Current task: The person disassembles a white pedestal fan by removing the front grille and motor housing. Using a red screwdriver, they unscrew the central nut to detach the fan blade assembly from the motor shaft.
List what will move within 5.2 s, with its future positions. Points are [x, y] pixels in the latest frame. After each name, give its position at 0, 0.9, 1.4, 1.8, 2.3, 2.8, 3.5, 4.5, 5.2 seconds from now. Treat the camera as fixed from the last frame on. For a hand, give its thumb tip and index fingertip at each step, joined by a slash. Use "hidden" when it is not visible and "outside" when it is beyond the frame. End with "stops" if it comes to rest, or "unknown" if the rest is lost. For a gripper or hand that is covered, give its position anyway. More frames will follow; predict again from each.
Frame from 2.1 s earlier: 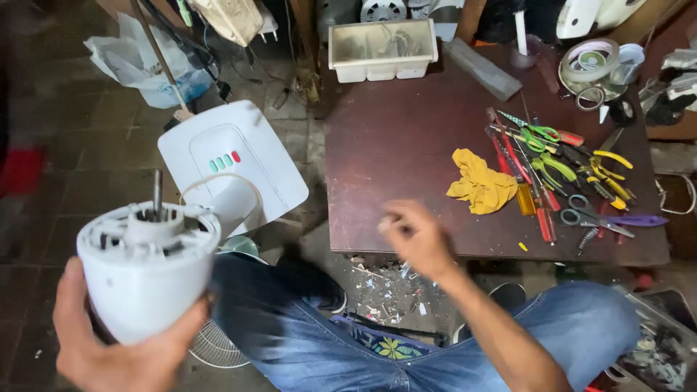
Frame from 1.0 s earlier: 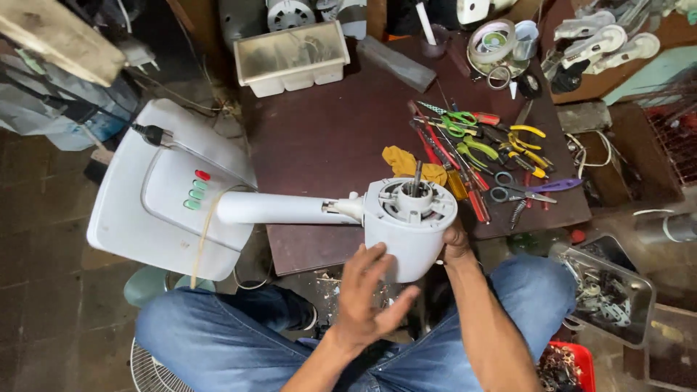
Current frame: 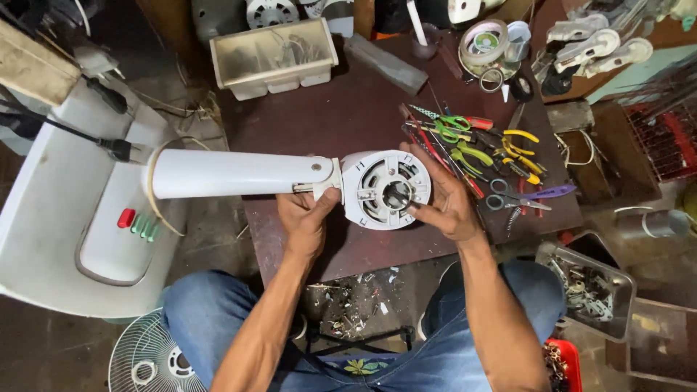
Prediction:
white pedestal fan body: [248, 174] [254, 191] stops
long red-handled screwdriver: [427, 152] [427, 152] [427, 152] [427, 152] [430, 154] [354, 248] [296, 224] [293, 258] [294, 268]
short flathead screwdriver with orange-red handle: [473, 122] [473, 122] [473, 122] [473, 122] [473, 122] [473, 122] [473, 122] [473, 122] [494, 119]
left hand: [337, 187]/[303, 163] [327, 199]/[324, 200] [325, 202]/[312, 210] [317, 205]/[310, 239] [290, 198]/[287, 236] [339, 246]/[338, 219] [295, 223]/[300, 252] [307, 251]/[312, 251] [310, 257]/[314, 268]
right hand: [407, 214]/[413, 147] [377, 250]/[364, 224] [464, 196]/[465, 188] [457, 184]/[457, 179] [425, 165]/[435, 159] [352, 256]/[362, 251] [511, 177]/[507, 163] [479, 125]/[477, 115] [509, 128]/[501, 111]

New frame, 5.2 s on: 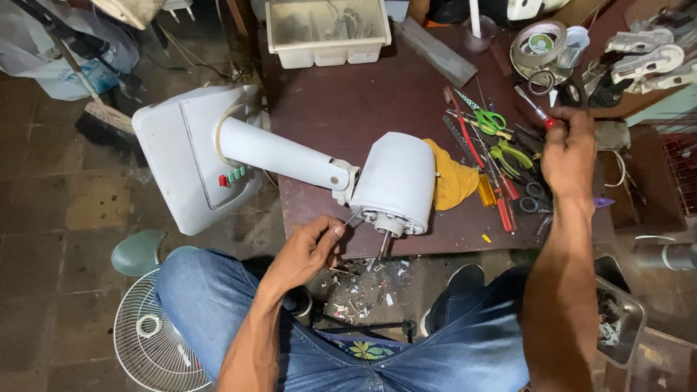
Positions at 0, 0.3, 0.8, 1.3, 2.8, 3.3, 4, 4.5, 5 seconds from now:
long red-handled screwdriver: [327, 238] [327, 238] [326, 238] [328, 237] [316, 234] [317, 235] [316, 242] [313, 239] [314, 248]
short flathead screwdriver with orange-red handle: [547, 120] [540, 120] [513, 125] [409, 177] [376, 177] [373, 179] hidden hidden hidden
left hand: [341, 231]/[343, 243] [340, 232]/[342, 241] [340, 229]/[343, 239] [347, 234]/[347, 245] [360, 220]/[337, 236] [360, 219]/[339, 234] [360, 223]/[339, 240] [357, 222]/[340, 240] [336, 233]/[332, 252]
right hand: [559, 131]/[553, 114] [544, 130]/[541, 113] [519, 130]/[513, 119] [406, 179]/[391, 167] [370, 185]/[384, 179] [369, 181]/[379, 178] [349, 182]/[366, 187] [353, 187]/[364, 186] [344, 206]/[361, 205]

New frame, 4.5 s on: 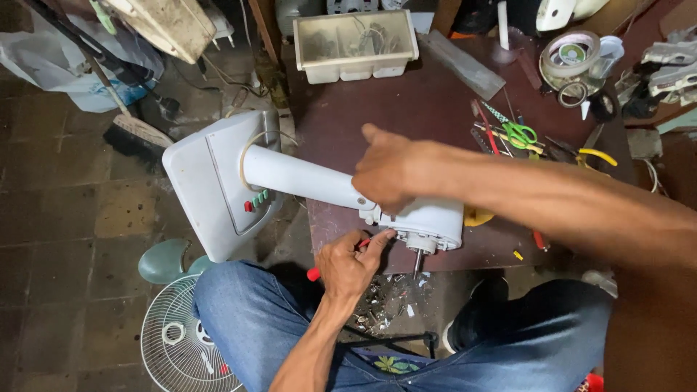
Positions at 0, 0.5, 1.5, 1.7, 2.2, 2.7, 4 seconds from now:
left hand: [387, 237]/[369, 255] [363, 247]/[360, 266] [387, 240]/[368, 256] [388, 239]/[369, 255] [389, 237]/[367, 255] [368, 248]/[361, 266] [390, 238]/[368, 253]
right hand: [384, 203]/[395, 202] [377, 223]/[393, 222] [403, 208]/[417, 198] [394, 213]/[409, 201] [382, 210]/[390, 206] [376, 220]/[384, 219] [391, 212]/[400, 201]

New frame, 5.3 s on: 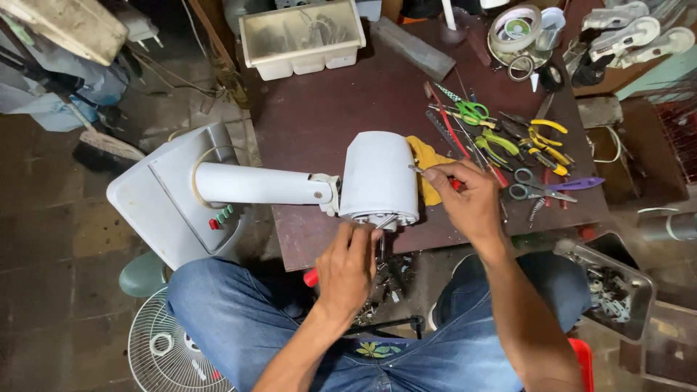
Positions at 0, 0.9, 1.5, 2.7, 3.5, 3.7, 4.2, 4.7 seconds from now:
long red-handled screwdriver: [343, 256] [379, 268] [329, 245] [337, 246] [360, 286] [365, 279] [277, 262] [271, 245]
short flathead screwdriver with orange-red handle: [449, 182] [431, 200] [437, 195] hidden [467, 200] [486, 200] [446, 225] [427, 223]
left hand: [382, 235]/[376, 236] [394, 242]/[390, 243] [357, 241]/[369, 232] [379, 227]/[371, 235] [385, 261]/[385, 254] [395, 258]/[393, 256] [276, 203]/[279, 212] [258, 180]/[266, 199]
right hand: [428, 171]/[427, 174] [413, 193]/[414, 190] [415, 197]/[417, 197] [390, 205]/[403, 203] [417, 200]/[438, 205] [465, 188]/[473, 194] [404, 238]/[433, 184] [392, 225]/[415, 166]

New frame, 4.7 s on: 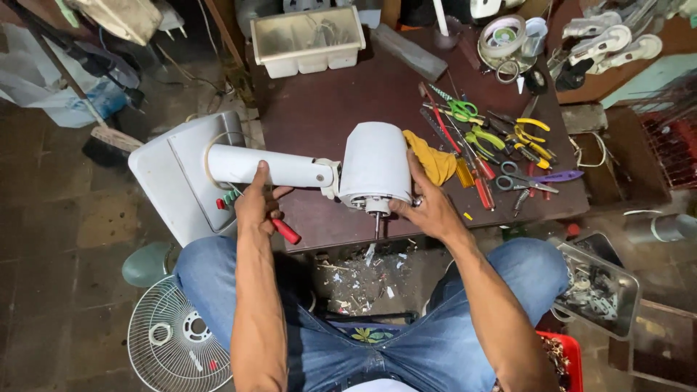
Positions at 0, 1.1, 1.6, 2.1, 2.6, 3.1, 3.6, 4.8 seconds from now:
white pedestal fan body: [272, 169] [242, 185] [259, 184] [260, 175] [251, 172] [243, 172] [244, 170] [247, 161]
long red-handled screwdriver: [274, 221] [239, 224] [253, 218] [243, 220] [265, 164] [286, 110] [304, 92] [316, 93]
short flathead screwdriver with orange-red handle: [419, 203] [434, 212] [408, 170] [399, 157] [403, 183] [408, 187] [407, 186] [399, 173]
left hand: [265, 159]/[272, 180] [187, 171]/[212, 185] [234, 159]/[241, 188] [240, 151]/[249, 182] [299, 129]/[309, 132] [301, 139]/[333, 131] [313, 131]/[337, 131] [343, 127]/[361, 121]
right hand: [388, 203]/[410, 151] [409, 159]/[398, 202] [371, 174]/[391, 187] [360, 163]/[391, 180] [373, 181]/[387, 182] [374, 194]/[387, 192] [373, 197]/[398, 194] [365, 176]/[375, 168]

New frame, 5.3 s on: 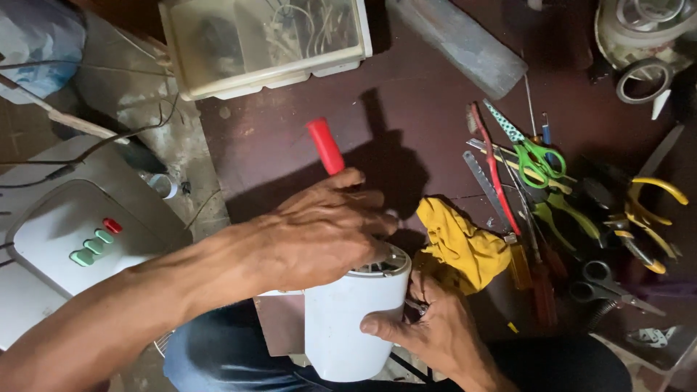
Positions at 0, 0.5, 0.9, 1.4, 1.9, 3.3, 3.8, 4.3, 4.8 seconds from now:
white pedestal fan body: [202, 272] [203, 273] [202, 281] [195, 309] [203, 298] [200, 305] [188, 326] [207, 360] [187, 358]
long red-handled screwdriver: [337, 169] [345, 169] [276, 230] [276, 247] [318, 194] [289, 239] [285, 240] [281, 248] [242, 262]
short flathead screwdriver with orange-red handle: [419, 308] [417, 305] [417, 306] [422, 322] [413, 316] [404, 313] [406, 299] [412, 314] [419, 329]
left hand: [358, 257]/[392, 267] [364, 260]/[361, 263] [332, 282]/[366, 265] [359, 296]/[372, 275] [331, 255]/[381, 275] [377, 312]/[377, 274] [373, 314]/[379, 272] [373, 323]/[376, 274] [362, 329]/[344, 245]
right hand: [367, 324]/[383, 275] [366, 322]/[383, 288] [364, 320]/[388, 280] [417, 329]/[412, 281] [405, 325]/[411, 284] [392, 322]/[410, 280] [400, 317]/[404, 350] [393, 293]/[396, 308] [416, 357]/[420, 363]

